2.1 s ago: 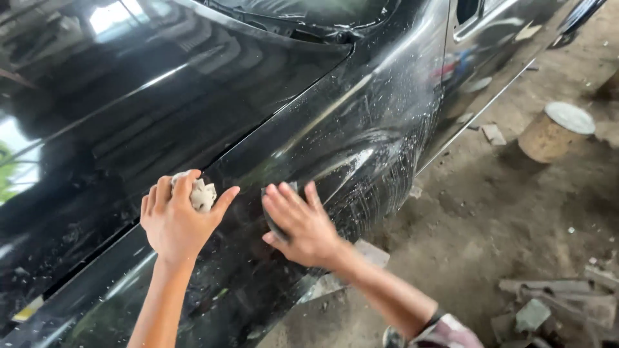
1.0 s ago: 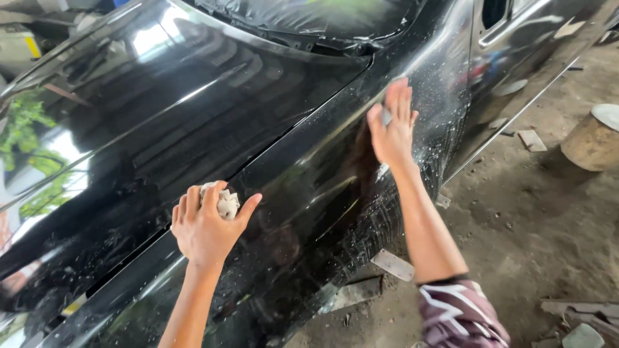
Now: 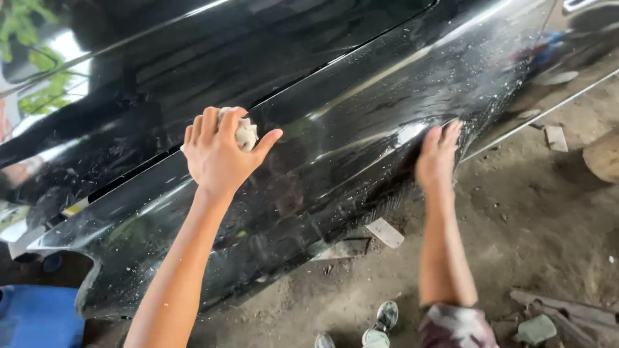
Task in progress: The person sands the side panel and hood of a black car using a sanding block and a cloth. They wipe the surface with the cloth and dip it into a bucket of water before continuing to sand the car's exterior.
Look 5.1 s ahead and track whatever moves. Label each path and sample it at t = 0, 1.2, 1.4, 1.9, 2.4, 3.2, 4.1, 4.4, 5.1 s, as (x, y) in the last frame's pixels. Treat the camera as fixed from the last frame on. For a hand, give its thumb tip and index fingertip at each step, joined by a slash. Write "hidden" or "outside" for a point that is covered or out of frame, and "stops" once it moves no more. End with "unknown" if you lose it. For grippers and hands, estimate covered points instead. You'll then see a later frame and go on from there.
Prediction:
crumpled white cloth: (239, 130) (228, 139) (230, 139) (231, 138) (229, 137) (221, 140) (249, 138) (240, 158) (250, 163)
gray sanding block: (437, 137) (391, 172) (410, 160) (370, 187) (343, 218) (413, 164) (399, 167) (409, 166) (321, 219)
left hand: (278, 132)/(241, 116) (262, 139)/(231, 127) (263, 140)/(231, 129) (264, 139)/(233, 128) (260, 140)/(229, 130) (249, 140)/(221, 133) (284, 134)/(251, 121) (274, 171)/(248, 137) (245, 167)/(245, 155)
right hand: (397, 162)/(386, 161) (402, 174)/(417, 153) (412, 167)/(433, 154) (390, 190)/(400, 172) (345, 217)/(377, 196) (409, 173)/(419, 164) (379, 185)/(399, 164) (400, 166)/(394, 152) (330, 210)/(357, 183)

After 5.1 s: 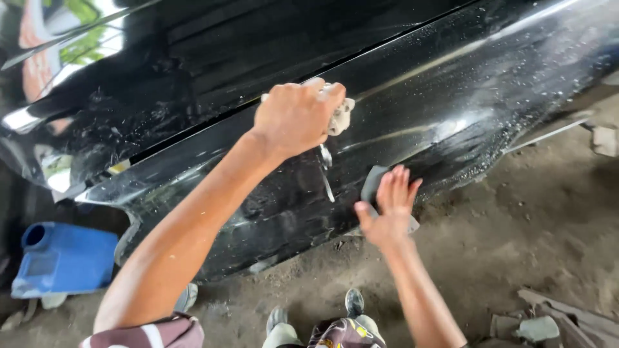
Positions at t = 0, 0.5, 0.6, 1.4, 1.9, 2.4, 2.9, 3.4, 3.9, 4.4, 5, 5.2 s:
crumpled white cloth: (334, 110) (314, 103) (318, 101) (310, 110) (290, 106) (294, 107) (292, 106) (286, 102) (272, 89) (224, 66) (211, 63) (206, 65)
gray sanding block: (377, 189) (413, 179) (471, 171) (293, 192) (329, 159) (359, 144) (435, 113) (442, 92) (434, 87) (399, 80) (199, 147) (281, 114)
left hand: (328, 114)/(331, 100) (338, 132)/(325, 93) (340, 133)/(326, 93) (329, 137)/(323, 98) (312, 134)/(304, 96) (317, 133)/(305, 97) (312, 119)/(305, 96) (307, 112)/(302, 91) (297, 98)/(287, 77) (250, 68)/(235, 55) (227, 56)/(227, 53) (226, 57)/(226, 52)
right hand: (389, 183)/(428, 161) (441, 178)/(454, 162) (453, 165)/(472, 145) (298, 211)/(321, 182) (314, 182)/(340, 153) (339, 168)/(375, 141) (390, 134)/(425, 119) (395, 110)/(449, 85) (377, 109)/(424, 85) (361, 103)/(403, 80) (229, 159)/(237, 118) (268, 142)/(284, 105)

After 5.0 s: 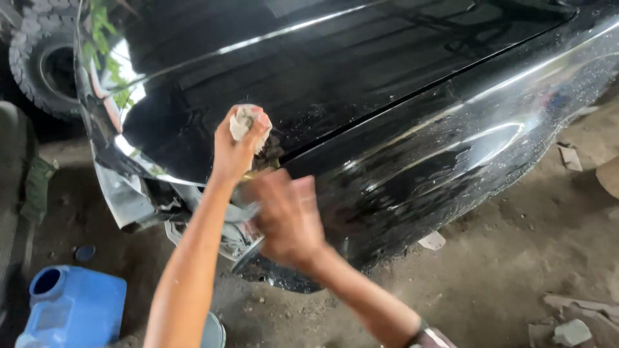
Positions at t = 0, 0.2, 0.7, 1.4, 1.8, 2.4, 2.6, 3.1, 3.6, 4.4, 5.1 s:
crumpled white cloth: (249, 126) (245, 128) (268, 142) (272, 136) (269, 135) (269, 127) (264, 132) (268, 130) (263, 130) (262, 124) (421, 107)
gray sanding block: (253, 198) (319, 155) (411, 102) (364, 172) (435, 155) (356, 236) (458, 182) (457, 193) (434, 201) (409, 230) (505, 174)
left hand: (263, 118)/(260, 115) (262, 119)/(259, 115) (289, 140)/(273, 123) (293, 138)/(278, 122) (291, 135)/(276, 122) (284, 132)/(272, 124) (279, 137)/(269, 127) (279, 138)/(273, 127) (278, 135)/(267, 126) (271, 132)/(264, 122) (432, 116)/(428, 103)
right hand: (279, 204)/(283, 166) (311, 181)/(320, 147) (389, 126)/(412, 96) (364, 188)/(390, 162) (415, 172)/(452, 155) (347, 239)/(384, 221) (428, 197)/(462, 186) (430, 204)/(460, 198) (412, 212)/(442, 203) (402, 228)/(434, 222) (489, 182)/(509, 176)

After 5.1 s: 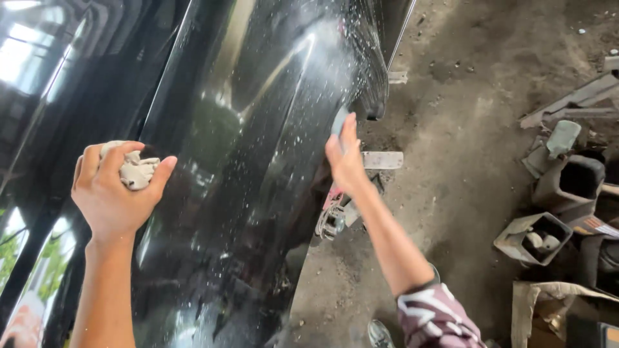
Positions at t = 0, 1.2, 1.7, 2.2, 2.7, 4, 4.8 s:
crumpled white cloth: (133, 168) (150, 153) (156, 123) (153, 123) (150, 127) (139, 132) (150, 123)
gray sanding block: (339, 124) (311, 225) (323, 220) (325, 209) (325, 207) (295, 137) (332, 57)
left hand: (166, 161)/(141, 156) (182, 141)/(152, 143) (182, 120)/(157, 117) (186, 119)/(154, 119) (182, 122)/(149, 123) (172, 125)/(140, 125) (182, 109)/(153, 112)
right hand: (326, 146)/(348, 121) (315, 213)/(334, 185) (323, 217)/(343, 189) (317, 224)/(339, 195) (317, 224)/(338, 190) (290, 163)/(302, 126) (321, 84)/(338, 52)

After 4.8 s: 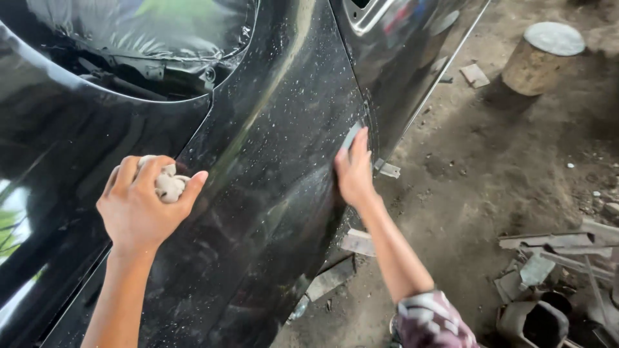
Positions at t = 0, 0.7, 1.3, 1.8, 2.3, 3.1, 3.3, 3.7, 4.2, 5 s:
crumpled white cloth: (165, 181) (166, 184) (187, 163) (185, 171) (191, 170) (194, 174) (191, 171) (190, 167) (188, 171) (190, 174)
gray sanding block: (351, 138) (320, 210) (323, 183) (339, 164) (351, 158) (341, 194) (336, 209) (361, 169) (358, 176) (364, 180)
left hand: (199, 171)/(171, 170) (199, 173)/(171, 169) (219, 158)/(186, 153) (220, 162)/(186, 158) (225, 163)/(193, 160) (226, 167)/(196, 163) (221, 168)/(192, 161) stops
right hand: (335, 161)/(357, 135) (317, 211)/(338, 176) (315, 203)/(337, 170) (324, 187)/(345, 161) (338, 175)/(360, 155) (331, 213)/(351, 189) (330, 225)/(348, 199) (347, 192)/(365, 174) (351, 188)/(366, 171) (364, 187)/(369, 180)

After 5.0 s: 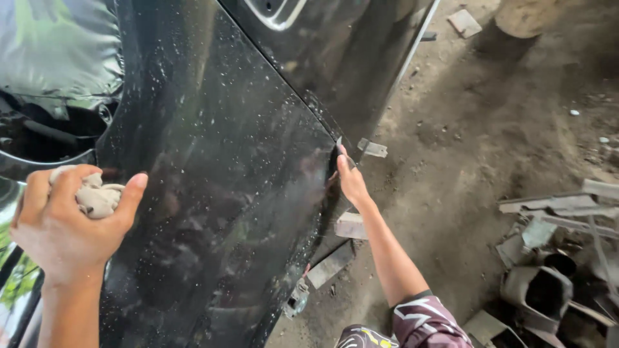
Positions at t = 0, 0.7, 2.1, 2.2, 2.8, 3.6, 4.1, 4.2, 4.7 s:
crumpled white cloth: (93, 194) (281, 169) (333, 208) (331, 209) (303, 136) (130, 172) (121, 176) (128, 183) (128, 191)
gray sanding block: (339, 148) (363, 204) (354, 230) (357, 227) (335, 165) (324, 177) (343, 168) (326, 166) (317, 172)
left hand: (133, 183)/(93, 180) (314, 165)/(315, 138) (350, 210)/(342, 209) (353, 209)/(339, 207) (312, 138)/(301, 140) (138, 151)/(116, 145) (126, 161)/(98, 155) (130, 166)/(104, 161) (131, 172)/(107, 167)
right hand: (339, 157)/(347, 146) (365, 210)/(363, 195) (350, 230)/(344, 223) (348, 228)/(344, 218) (330, 175)/(336, 154) (330, 198)/(322, 157) (346, 185)/(341, 156) (334, 188)/(329, 161) (324, 197)/(317, 162)

